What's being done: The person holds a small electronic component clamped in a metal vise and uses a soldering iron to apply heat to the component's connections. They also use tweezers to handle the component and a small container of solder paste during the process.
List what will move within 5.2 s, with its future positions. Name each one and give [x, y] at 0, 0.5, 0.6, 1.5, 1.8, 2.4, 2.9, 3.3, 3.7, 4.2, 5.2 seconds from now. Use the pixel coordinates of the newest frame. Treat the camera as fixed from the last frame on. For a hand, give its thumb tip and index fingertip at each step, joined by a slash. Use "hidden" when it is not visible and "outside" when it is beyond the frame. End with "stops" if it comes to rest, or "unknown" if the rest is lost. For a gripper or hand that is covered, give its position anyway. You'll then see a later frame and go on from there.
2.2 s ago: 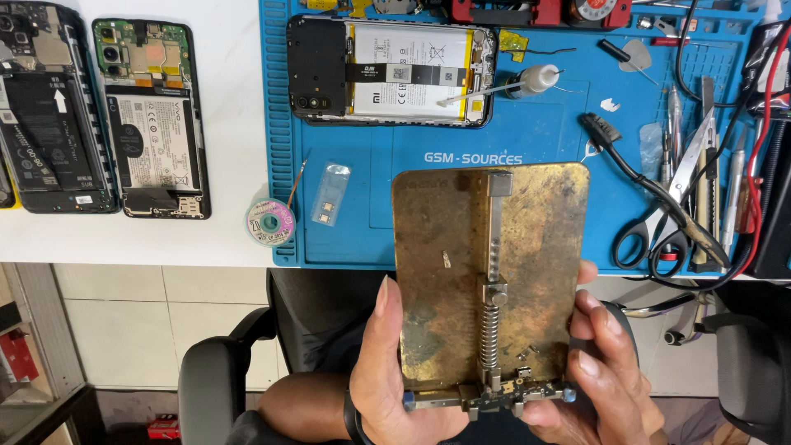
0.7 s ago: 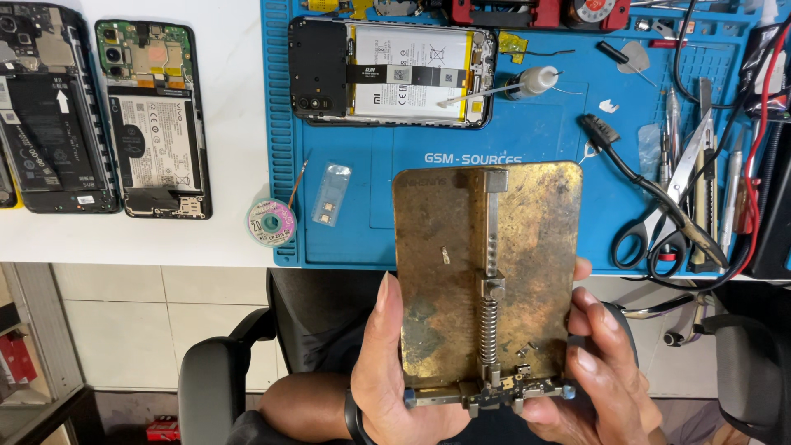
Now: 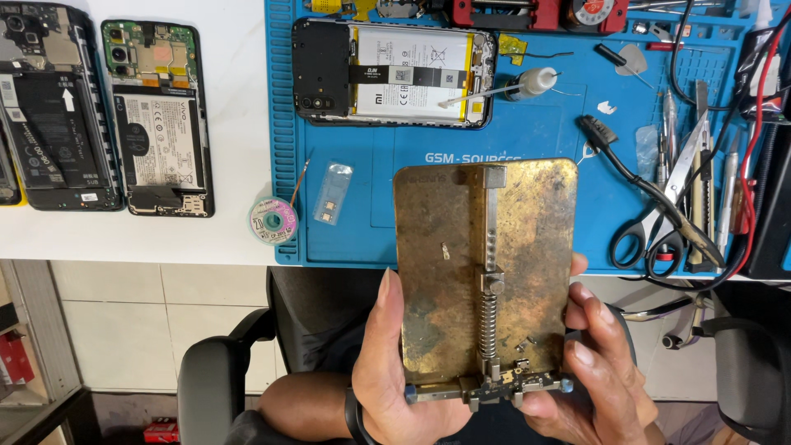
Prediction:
brass spring vise with small circuit board: [486, 279] [499, 282] [499, 282] [397, 200] [381, 215] [508, 435] [427, 420] [486, 372] [506, 393] [506, 391] outside
slim silver precision knife: [727, 198] [727, 198] [727, 198] [727, 198] [727, 198] [727, 198] [727, 198] [728, 188] outside [617, 296] outside
left hand: [428, 359]/[393, 304] [393, 297]/[453, 236] [391, 289]/[459, 230] [300, 219]/[431, 144] [284, 240]/[437, 166] unknown
right hand: [533, 413]/[583, 353] [534, 420]/[588, 362] [533, 416]/[587, 360] [748, 280]/[731, 243] outside [627, 244]/[640, 275] [721, 221]/[718, 228] [728, 232]/[740, 240] outside [577, 296]/[607, 291] outside

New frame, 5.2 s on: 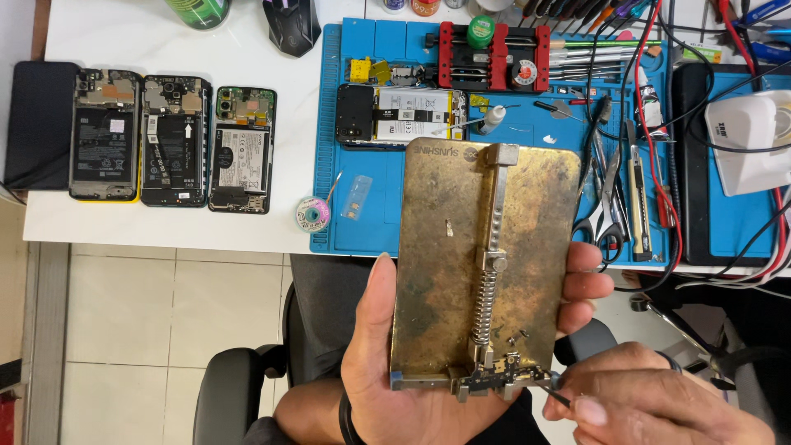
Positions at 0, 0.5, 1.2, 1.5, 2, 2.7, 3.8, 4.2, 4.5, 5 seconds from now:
brass spring vise with small circuit board: [483, 265] [472, 253] [483, 204] [468, 154] [470, 168] [473, 175] stops
slim silver precision knife: [569, 403] [633, 418] [680, 336] [689, 315] [654, 322] [642, 343] [648, 353] stops
left hand: [381, 267]/[556, 235] [372, 261]/[548, 235] [388, 221]/[549, 200] [378, 172]/[526, 136] [372, 191]/[534, 160] [377, 199]/[536, 166] stops
right hand: outside/[565, 397] [585, 420]/[567, 372] [584, 353]/[583, 315] [578, 302]/[588, 278] [571, 343]/[555, 294] [560, 349]/[548, 293] [580, 374]/[548, 298] [551, 356]/[541, 294] [546, 350]/[539, 287] [557, 359]/[541, 283]

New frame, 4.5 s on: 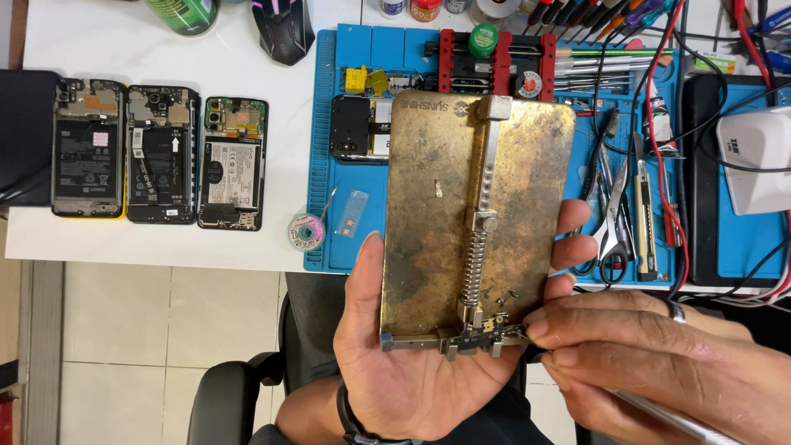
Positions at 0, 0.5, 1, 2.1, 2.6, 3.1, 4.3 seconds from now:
right hand: [550, 398]/[544, 334] [561, 402]/[546, 325] [566, 401]/[553, 322] [559, 406]/[554, 327] [560, 400]/[555, 332] [552, 389]/[553, 329] [545, 391]/[544, 340]

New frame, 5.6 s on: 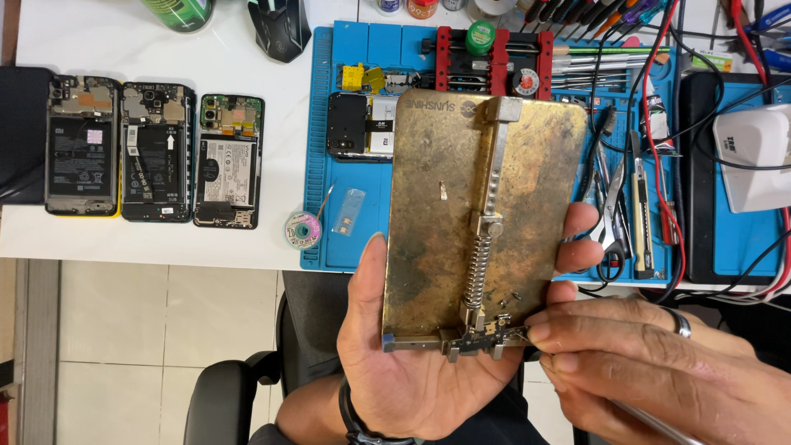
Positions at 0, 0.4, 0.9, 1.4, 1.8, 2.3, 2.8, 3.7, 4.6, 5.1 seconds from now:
right hand: [556, 415]/[553, 346] [566, 432]/[556, 347] [556, 422]/[554, 347] [566, 442]/[556, 352] [554, 427]/[549, 355] [552, 418]/[544, 356] [553, 421]/[548, 353] [567, 426]/[558, 339] [555, 414]/[548, 345] [572, 437]/[554, 357]

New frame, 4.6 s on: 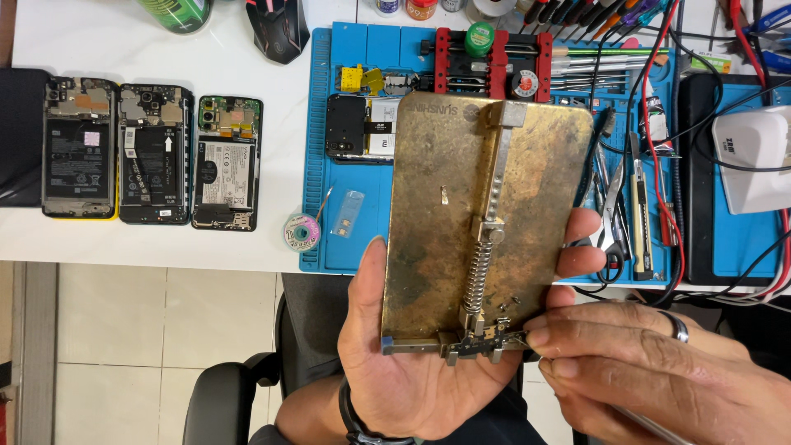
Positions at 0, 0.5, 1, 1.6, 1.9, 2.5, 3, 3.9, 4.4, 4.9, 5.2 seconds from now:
right hand: [555, 418]/[548, 348] [572, 440]/[554, 360] [557, 423]/[547, 350] [561, 436]/[555, 351] [564, 435]/[552, 354] [555, 421]/[552, 349] [559, 423]/[550, 362] [561, 423]/[547, 362] [550, 421]/[543, 362] [574, 443]/[551, 365] [556, 431]/[552, 360]

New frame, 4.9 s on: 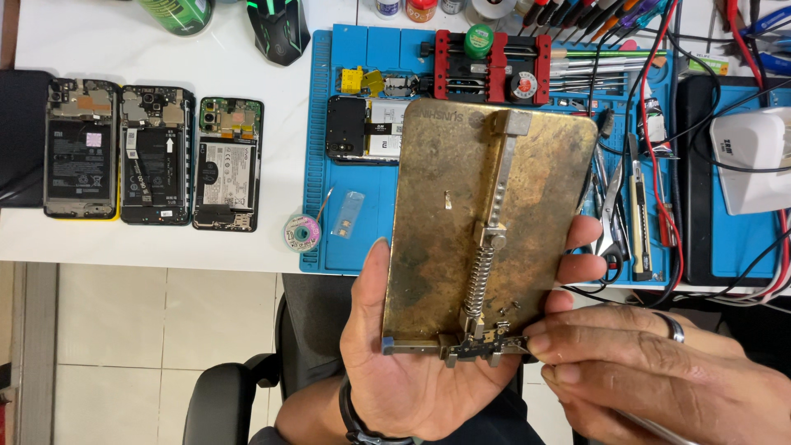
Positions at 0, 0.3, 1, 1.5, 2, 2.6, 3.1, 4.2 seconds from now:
brass spring vise with small circuit board: [483, 229] [488, 229] [489, 230] [488, 233] [490, 236] [488, 235] [488, 230] [436, 238]
slim silver precision knife: [650, 425] [650, 426] [651, 428] [650, 430] [651, 434] [650, 434] [695, 407] [647, 184]
left hand: [382, 247]/[554, 215] [387, 246]/[558, 220] [383, 251]/[558, 219] [385, 249]/[558, 223] [383, 253]/[559, 225] [383, 252]/[558, 226] [392, 243]/[551, 218] [398, 242]/[403, 227]
right hand: [575, 442]/[551, 365] [556, 430]/[552, 359] [564, 435]/[557, 352] [556, 436]/[552, 356] [561, 440]/[554, 362] [548, 428]/[542, 375] [603, 393]/[612, 366] [655, 214]/[658, 201]

